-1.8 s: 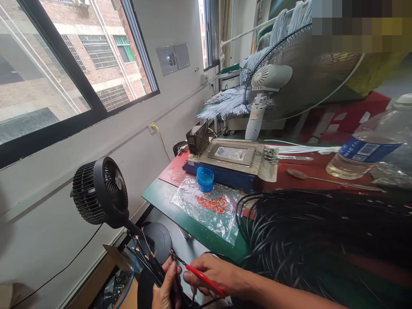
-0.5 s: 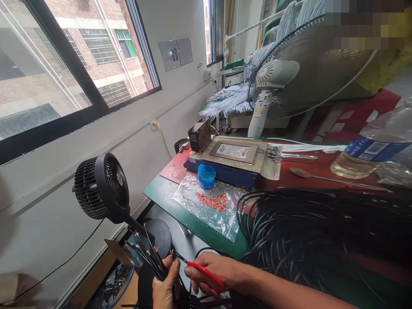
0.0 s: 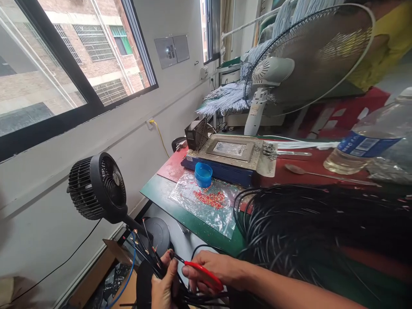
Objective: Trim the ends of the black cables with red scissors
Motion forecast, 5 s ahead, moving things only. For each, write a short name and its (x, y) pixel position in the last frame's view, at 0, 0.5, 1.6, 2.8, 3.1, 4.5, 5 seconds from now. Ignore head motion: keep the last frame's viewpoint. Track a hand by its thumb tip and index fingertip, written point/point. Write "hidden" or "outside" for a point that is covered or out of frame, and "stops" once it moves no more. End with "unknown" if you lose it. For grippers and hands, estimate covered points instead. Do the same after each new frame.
red scissors: (198, 270) (199, 271) (199, 270) (199, 251) (199, 258) (304, 244) (205, 251)
bundle of black cables: (154, 261) (154, 261) (152, 261) (155, 265) (157, 263) (166, 262) (168, 259)
left hand: (173, 256)/(170, 252) (174, 257)/(168, 252) (173, 255)/(167, 251) (180, 261)/(174, 258) (180, 260)/(176, 256) (188, 261)/(189, 256) unknown
right hand: (185, 269)/(197, 295) (185, 267)/(198, 297) (182, 270)/(199, 297) (186, 240)/(190, 270) (188, 262)/(190, 263) (271, 230)/(274, 237) (198, 276)/(186, 263)

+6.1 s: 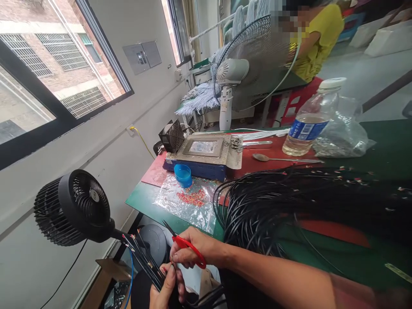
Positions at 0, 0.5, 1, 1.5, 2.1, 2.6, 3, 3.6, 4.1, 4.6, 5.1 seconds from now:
red scissors: (185, 245) (180, 261) (183, 267) (187, 271) (186, 260) (185, 258) (186, 254) stops
bundle of black cables: (149, 267) (148, 267) (136, 279) (137, 275) (144, 272) (148, 271) (149, 268) (152, 267) (151, 269) stops
left hand: (173, 266)/(179, 277) (173, 265)/(176, 275) (160, 262)/(162, 268) (162, 263)/(165, 267) (166, 263)/(169, 263) (172, 266)/(179, 271) (169, 266)/(177, 280) (175, 269)/(182, 289) (175, 271)/(182, 285) (171, 267)/(177, 280) (170, 266)/(177, 277)
right hand: (175, 259)/(174, 262) (178, 260)/(180, 260) (173, 284)/(190, 271) (179, 280)/(190, 273) (173, 263)/(189, 270) (170, 262)/(185, 275) (170, 259)/(185, 273) (170, 259)/(186, 271) (175, 266)/(188, 272) (171, 268)/(188, 272) (170, 261)/(184, 271)

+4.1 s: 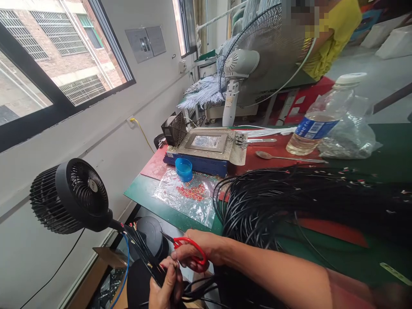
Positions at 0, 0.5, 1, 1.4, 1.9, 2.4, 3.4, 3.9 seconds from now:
left hand: (173, 262)/(179, 276) (169, 258)/(175, 270) (168, 257)/(175, 268) (169, 257)/(174, 266) (168, 261)/(172, 267) (169, 261)/(174, 266) (170, 262)/(174, 269) (168, 259)/(173, 261)

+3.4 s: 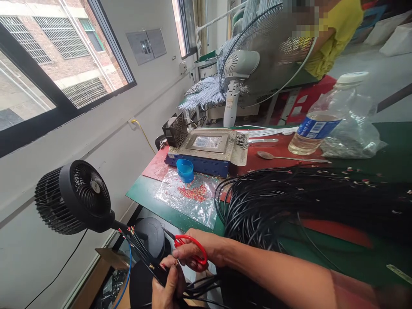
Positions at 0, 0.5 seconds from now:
left hand: (172, 263)/(176, 270) (170, 260)/(175, 262)

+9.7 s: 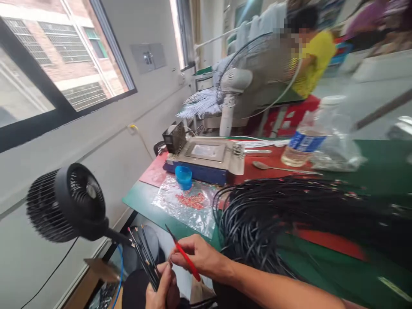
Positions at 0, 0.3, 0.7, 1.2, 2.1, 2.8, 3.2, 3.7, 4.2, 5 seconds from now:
red scissors: (185, 256) (184, 271) (185, 279) (187, 259) (188, 265) (187, 266) (188, 267) (188, 269) (191, 274) (187, 259)
bundle of black cables: hidden (132, 274) (138, 274) (150, 278) (155, 276) (155, 276) (155, 276) (157, 275) (160, 282) (155, 278)
right hand: (173, 259)/(177, 264) (175, 285)/(188, 275) (177, 287)/(195, 284) (174, 261)/(185, 277) (173, 268)/(188, 288) (173, 270)/(187, 287) (173, 273)/(190, 290) (175, 273)/(189, 291) (178, 287)/(194, 301) (173, 267)/(177, 278)

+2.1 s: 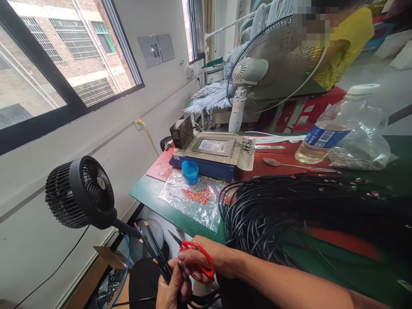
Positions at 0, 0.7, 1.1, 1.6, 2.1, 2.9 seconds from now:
red scissors: (192, 254) (192, 254) (193, 255) (193, 257) (195, 262) (191, 248)
left hand: (178, 262)/(185, 272) (176, 261)/(183, 274) (175, 261)/(184, 274) (179, 264)/(186, 276) (181, 275)/(189, 281) (178, 268)/(181, 271)
right hand: (178, 255)/(192, 274) (178, 257)/(191, 273) (178, 260)/(194, 276) (180, 260)/(193, 277) (183, 273)/(198, 286) (178, 254)/(181, 265)

